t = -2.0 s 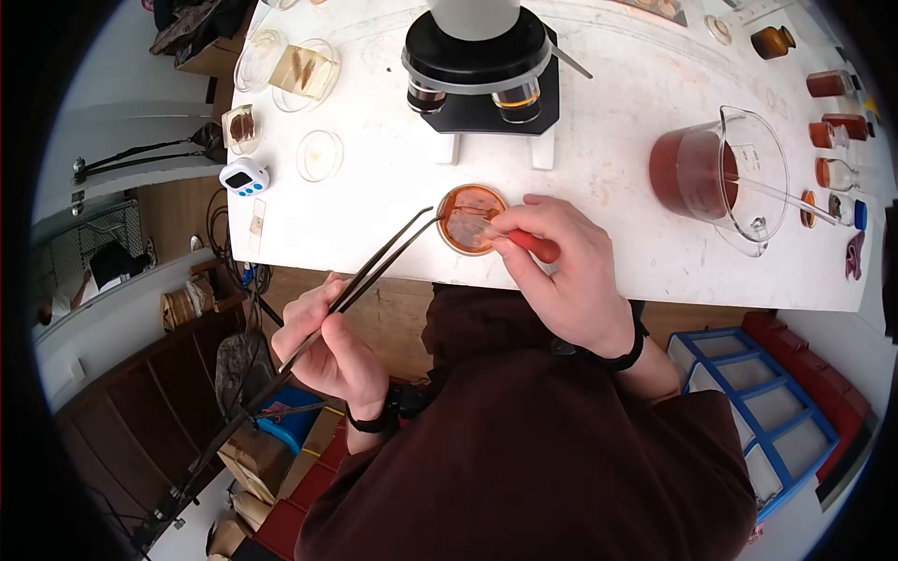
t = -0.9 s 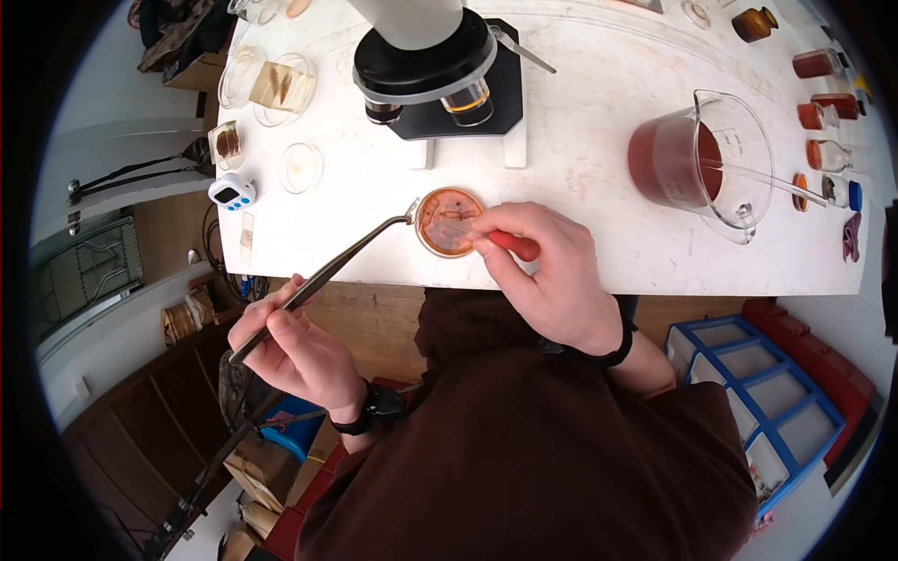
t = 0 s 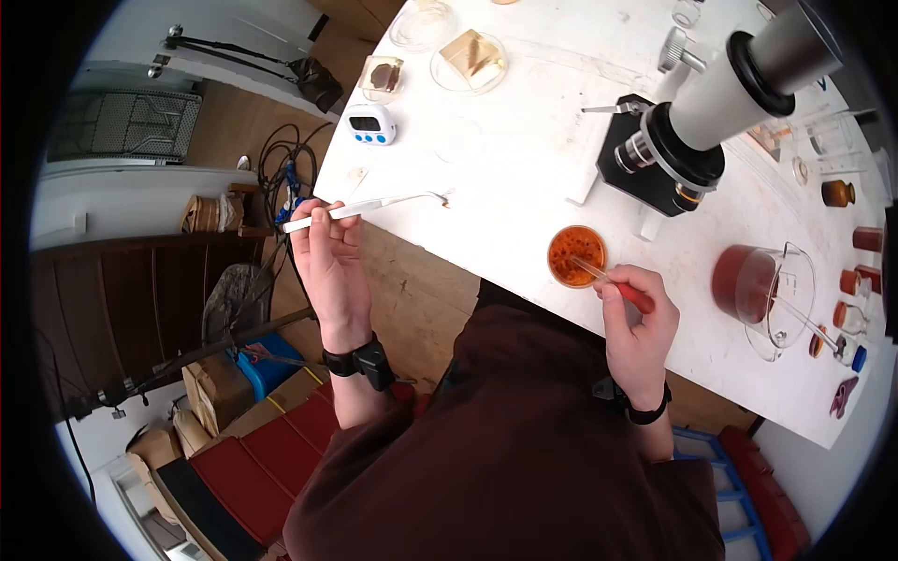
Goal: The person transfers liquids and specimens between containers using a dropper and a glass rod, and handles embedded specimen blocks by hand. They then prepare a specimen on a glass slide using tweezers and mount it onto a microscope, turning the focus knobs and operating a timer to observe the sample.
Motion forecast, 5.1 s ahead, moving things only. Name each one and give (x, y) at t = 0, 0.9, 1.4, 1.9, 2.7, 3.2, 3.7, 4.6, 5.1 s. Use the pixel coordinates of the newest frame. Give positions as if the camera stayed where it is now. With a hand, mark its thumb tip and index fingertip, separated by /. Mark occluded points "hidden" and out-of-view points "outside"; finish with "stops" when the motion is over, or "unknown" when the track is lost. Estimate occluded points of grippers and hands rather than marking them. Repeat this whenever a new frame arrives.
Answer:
curved metal tweezers: (365, 208) (302, 189) (281, 192) (305, 197) (432, 214) (464, 209) (333, 128) outside outside
left hand: (313, 215)/(315, 201) (271, 203)/(273, 199) (251, 214)/(257, 209) (261, 220)/(275, 210) (367, 212)/(385, 195) (391, 204)/(410, 189) (269, 163)/(282, 145) outside outside

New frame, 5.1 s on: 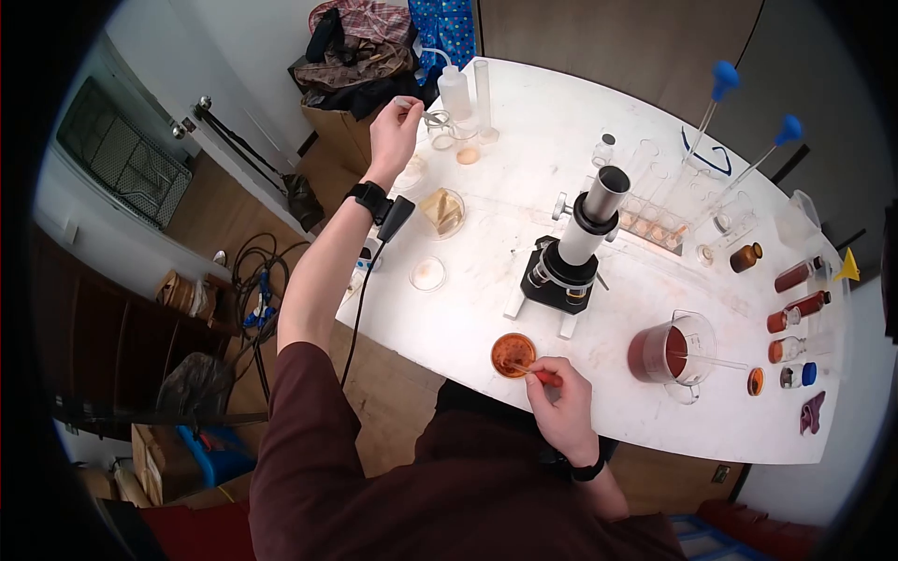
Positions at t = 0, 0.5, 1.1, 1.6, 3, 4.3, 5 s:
glass dropper with red bulb: (535, 373) (536, 372) (537, 372) (539, 370) (660, 416) (746, 314) (741, 317)
glass petri dish with small fragments: (514, 355) (514, 355) (514, 355) (514, 355) (619, 374) (691, 319) (691, 323)
left hand: (419, 105)/(418, 106) (420, 109)/(417, 107) (375, 149)/(370, 131) (508, 380)/(507, 321) (615, 402)/(656, 339) (678, 340)/(726, 286) (679, 343)/(734, 287)
right hand: (530, 376)/(536, 367) (530, 377)/(537, 369) (533, 376)/(539, 368) (533, 376)/(539, 367) (648, 423)/(674, 407) (754, 323)/(754, 313) (744, 326)/(747, 316)

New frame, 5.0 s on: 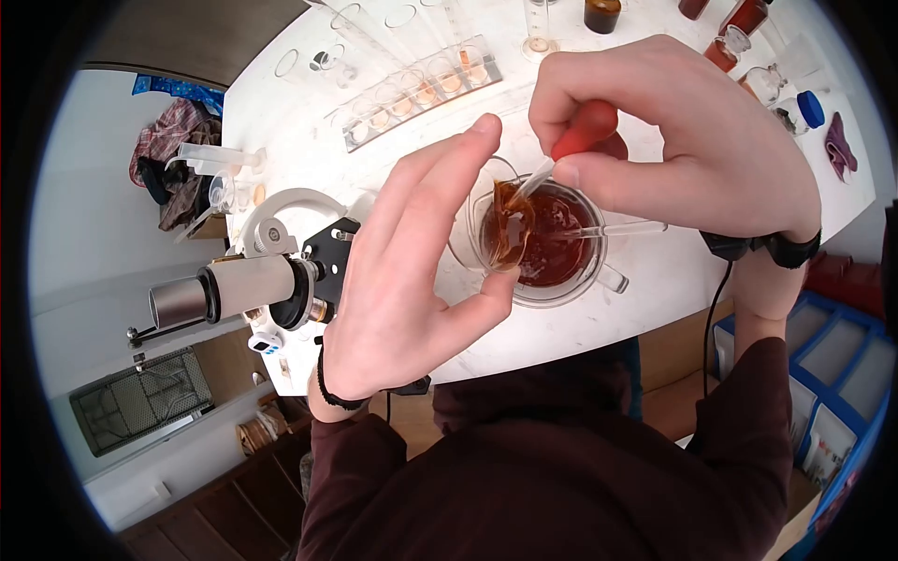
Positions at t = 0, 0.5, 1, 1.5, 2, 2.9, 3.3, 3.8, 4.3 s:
glass dropper with red bulb: (557, 158) (563, 161) (592, 152) (597, 128) (594, 130) (582, 145) (586, 128) (594, 124) (597, 115)
glass petri dish with small fragments: (494, 217) (506, 233) (542, 230) (532, 220) (524, 211) (510, 208) (512, 204) stops
left hand: (485, 269)/(490, 120) (502, 284)/(515, 166) (524, 279)/(558, 179) (527, 275)/(529, 142) (528, 263)/(533, 160) (515, 257)/(509, 157) (516, 263)/(523, 159) (526, 264)/(477, 183) (525, 265)/(457, 227)
right hand: (583, 168)/(574, 144) (606, 203)/(600, 172) (625, 181)/(608, 157) (639, 146)/(594, 128) (621, 143)/(582, 128) (618, 160)/(581, 150) (626, 140)/(584, 124) (629, 137)/(582, 115) (611, 116)/(581, 105)

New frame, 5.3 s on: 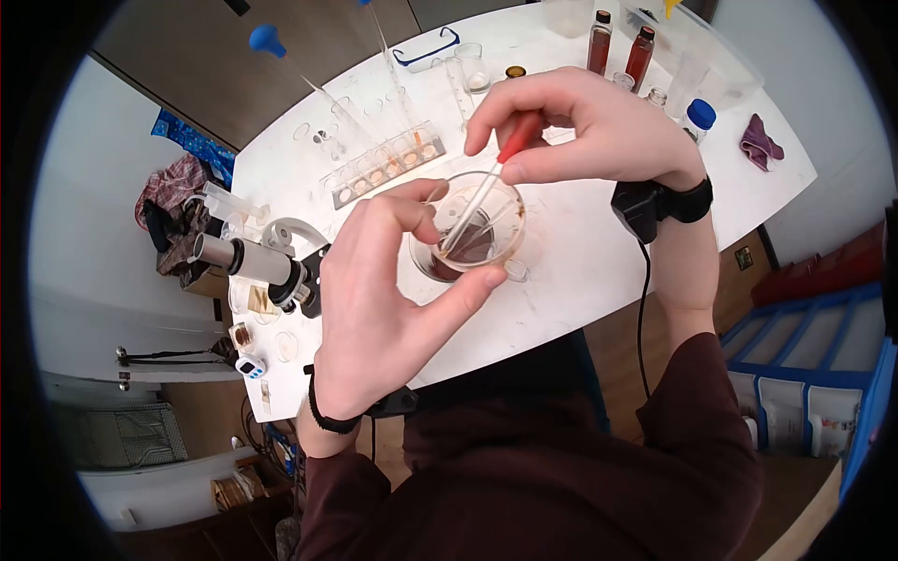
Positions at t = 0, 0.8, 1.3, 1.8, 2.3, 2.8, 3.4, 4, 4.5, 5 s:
glass dropper with red bulb: (498, 165) (701, 255) (727, 205) (714, 193) (695, 193) stops
glass petri dish with small fragments: (474, 220) (669, 257) (687, 205) (683, 190) stops
glass petri dish with dark specimens: hidden (642, 175) (642, 175) (642, 175) (642, 175) (641, 173) (597, 140) (426, 269) (374, 244) (388, 230)
left hand: (489, 273)/(420, 239) (673, 286)/(656, 269) (692, 226)/(680, 209) (690, 283)/(689, 243) (503, 345)/(502, 330) (492, 343)/(490, 328) (478, 356)/(479, 338) (354, 266)/(425, 230) (315, 243)/(366, 206) (335, 226)/(382, 199)
right hand: (506, 173)/(483, 156) (692, 239)/(692, 237) (711, 203)/(716, 197) (706, 196)/(714, 192) (734, 172)/(744, 171) (640, 188)/(639, 150) (593, 162)/(569, 97) (431, 300)/(368, 236) (504, 202)/(503, 150) (497, 223)/(500, 156)

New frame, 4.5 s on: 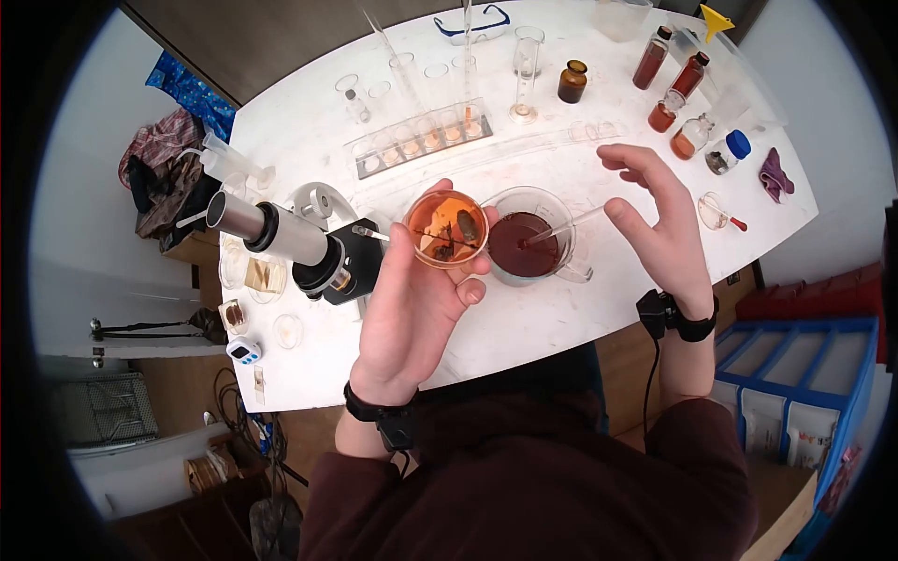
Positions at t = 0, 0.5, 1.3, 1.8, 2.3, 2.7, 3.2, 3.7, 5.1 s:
glass petri dish with dark specimens: (446, 229) (462, 214) (503, 219) (520, 215) (518, 217) (517, 226) (518, 233) (499, 226) (533, 208)
glass stirring rod: (564, 226) (564, 226) (564, 226) (564, 226) (564, 226) (564, 226) (564, 226) (564, 226) (612, 235)
left hand: (387, 221)/(448, 183) (419, 203)/(461, 178) (456, 201)/(509, 195) (510, 269)/(485, 171) (518, 255)/(492, 164) (509, 266)/(491, 187) (513, 277)/(487, 245) (500, 272)/(471, 248) (496, 243)/(519, 234)
right hand: (603, 206)/(606, 152) (597, 227)/(613, 159) (525, 254)/(501, 169) (541, 239)/(521, 161) (541, 246)/(518, 171) (541, 253)/(517, 181) (550, 259)/(516, 190) (583, 228)/(586, 163) (650, 244)/(644, 229)

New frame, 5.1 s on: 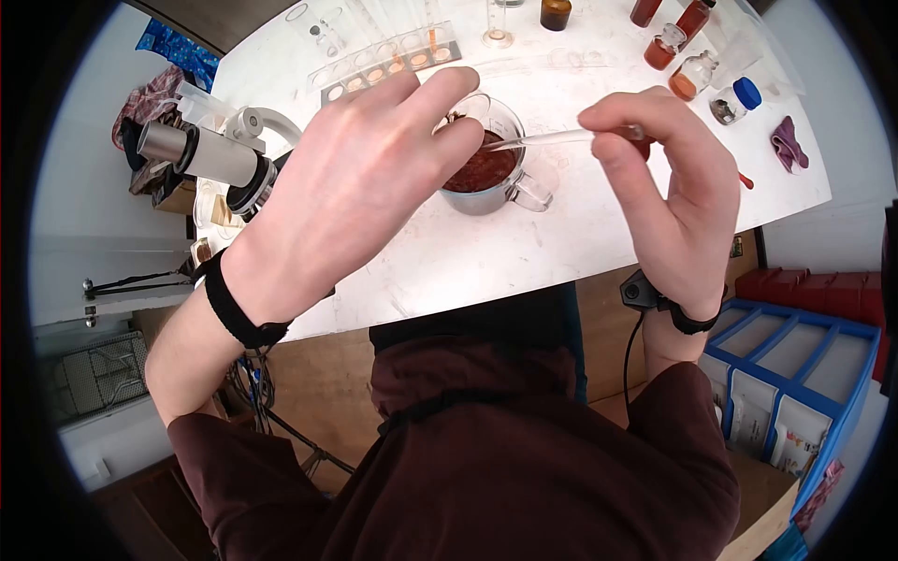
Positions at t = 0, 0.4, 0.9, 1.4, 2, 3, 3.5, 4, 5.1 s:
glass petri dish with dark specimens: (469, 112) (459, 116) (469, 111) (469, 110) (459, 132) (424, 192) (446, 257) (442, 252) (419, 249)
glass stirring rod: (558, 137) (616, 133) (608, 135) (600, 120) (595, 135) (512, 131) (512, 129) (540, 157) (540, 157)
glass beaker with handle: (478, 160) (478, 160) (478, 160) (478, 160) (478, 160) (478, 160) (478, 160) (476, 151) (457, 117)
left hand: (411, 147)/(436, 134) (414, 138)/(416, 138) (428, 136)/(425, 133) (419, 138)/(421, 134) (414, 164)/(428, 157) (425, 243)/(390, 229) (445, 293)/(420, 282) (443, 285)/(419, 278) (428, 278)/(405, 270)
right hand: (603, 143)/(592, 121) (709, 164)/(707, 131) (685, 154)/(679, 125) (683, 140)/(674, 111) (688, 148)/(681, 120) (537, 114)/(537, 106) (520, 119)/(522, 113) (527, 192)/(536, 179) (533, 141)/(532, 178)

